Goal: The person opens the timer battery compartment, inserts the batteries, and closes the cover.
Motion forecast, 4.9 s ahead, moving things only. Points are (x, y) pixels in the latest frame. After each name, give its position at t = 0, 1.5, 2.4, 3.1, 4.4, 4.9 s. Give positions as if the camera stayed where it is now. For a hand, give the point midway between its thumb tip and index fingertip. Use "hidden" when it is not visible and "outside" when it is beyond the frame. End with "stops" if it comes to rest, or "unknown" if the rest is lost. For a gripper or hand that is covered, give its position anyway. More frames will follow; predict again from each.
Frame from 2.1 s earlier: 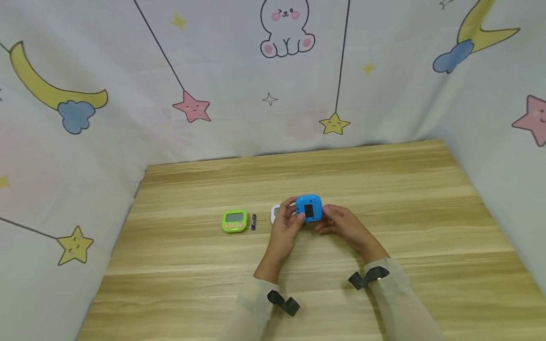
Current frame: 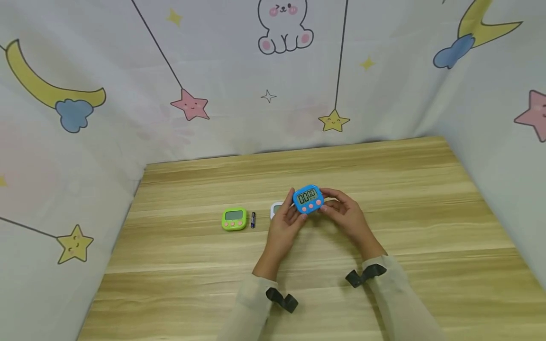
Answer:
blue timer: (308, 199) (311, 202) (312, 205) (322, 206) stops
left hand: (295, 201) (295, 204) (296, 205) (289, 203) (280, 210) (283, 210)
right hand: (316, 198) (312, 203) (314, 205) (322, 206) (326, 205) (327, 204)

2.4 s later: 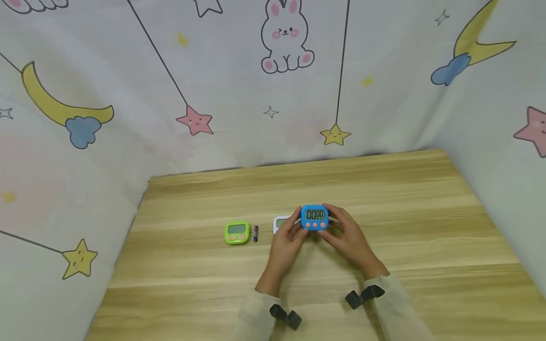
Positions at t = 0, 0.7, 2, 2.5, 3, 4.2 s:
blue timer: (314, 218) (322, 219) (327, 220) stops
white timer: (280, 224) (280, 224) (280, 224) (286, 228) (287, 229) (291, 226)
left hand: (299, 218) (291, 216) (282, 223) (285, 222) (288, 223) (295, 217)
right hand: (316, 217) (325, 218) (329, 217) (329, 216) (329, 214) (305, 219)

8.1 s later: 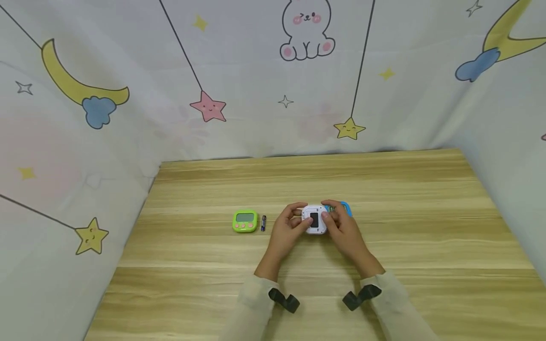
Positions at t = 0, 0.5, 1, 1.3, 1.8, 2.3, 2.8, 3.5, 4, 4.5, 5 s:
white timer: (315, 219) (316, 220) (317, 221) (316, 221) (317, 221) (316, 220) (312, 218) (299, 208) stops
white battery cover: hidden hidden hidden (328, 219) (329, 219) (328, 217) (326, 220) (308, 237) (308, 243) stops
left hand: (305, 211) (307, 213) (307, 214) (307, 214) (307, 214) (305, 212) (302, 210) (288, 203) stops
right hand: (317, 208) (317, 210) (317, 210) (319, 209) (320, 209) (322, 213) (321, 214) (304, 229) (301, 236) (303, 232) (306, 219)

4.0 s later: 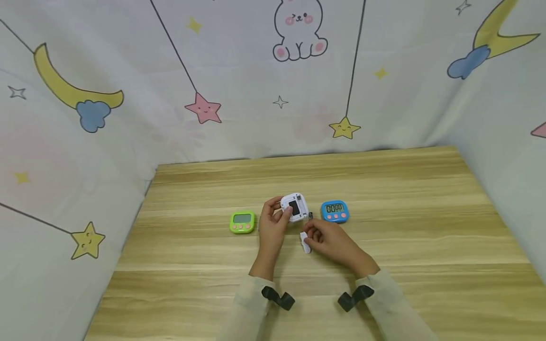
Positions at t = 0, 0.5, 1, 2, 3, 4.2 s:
right hand: (298, 235) (300, 231) (303, 218) (301, 222) (301, 208) (298, 213)

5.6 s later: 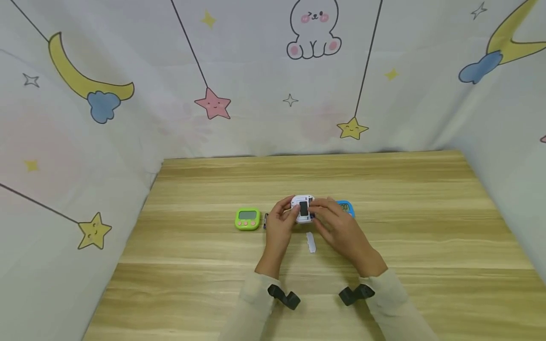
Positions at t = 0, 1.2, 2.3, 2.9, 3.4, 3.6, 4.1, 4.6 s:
right hand: (305, 214) (311, 210) (309, 210) (311, 210) (307, 215) (305, 225) (306, 239) (309, 242)

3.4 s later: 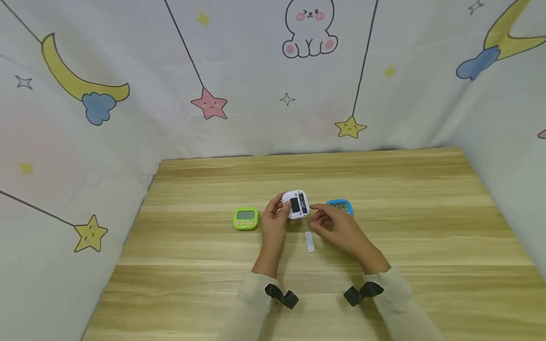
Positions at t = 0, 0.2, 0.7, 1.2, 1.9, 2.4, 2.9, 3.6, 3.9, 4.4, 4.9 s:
white timer: (296, 205) (296, 205) (296, 205) (297, 205) (297, 206) (297, 205) (306, 210) stops
white battery cover: (310, 242) (310, 242) (310, 242) (313, 243) (312, 236) (319, 219) (318, 209) stops
small dark battery: (303, 203) (303, 203) (304, 204) (304, 204) (305, 204) (304, 204) (313, 210) hidden hidden hidden hidden
left hand: (283, 197) (283, 197) (283, 197) (284, 198) (284, 198) (284, 198) (294, 201) stops
right hand: (305, 215) (303, 224) (304, 239) (307, 242) (306, 233) (312, 217) (313, 207) (312, 210) (311, 210) (311, 207) (311, 205)

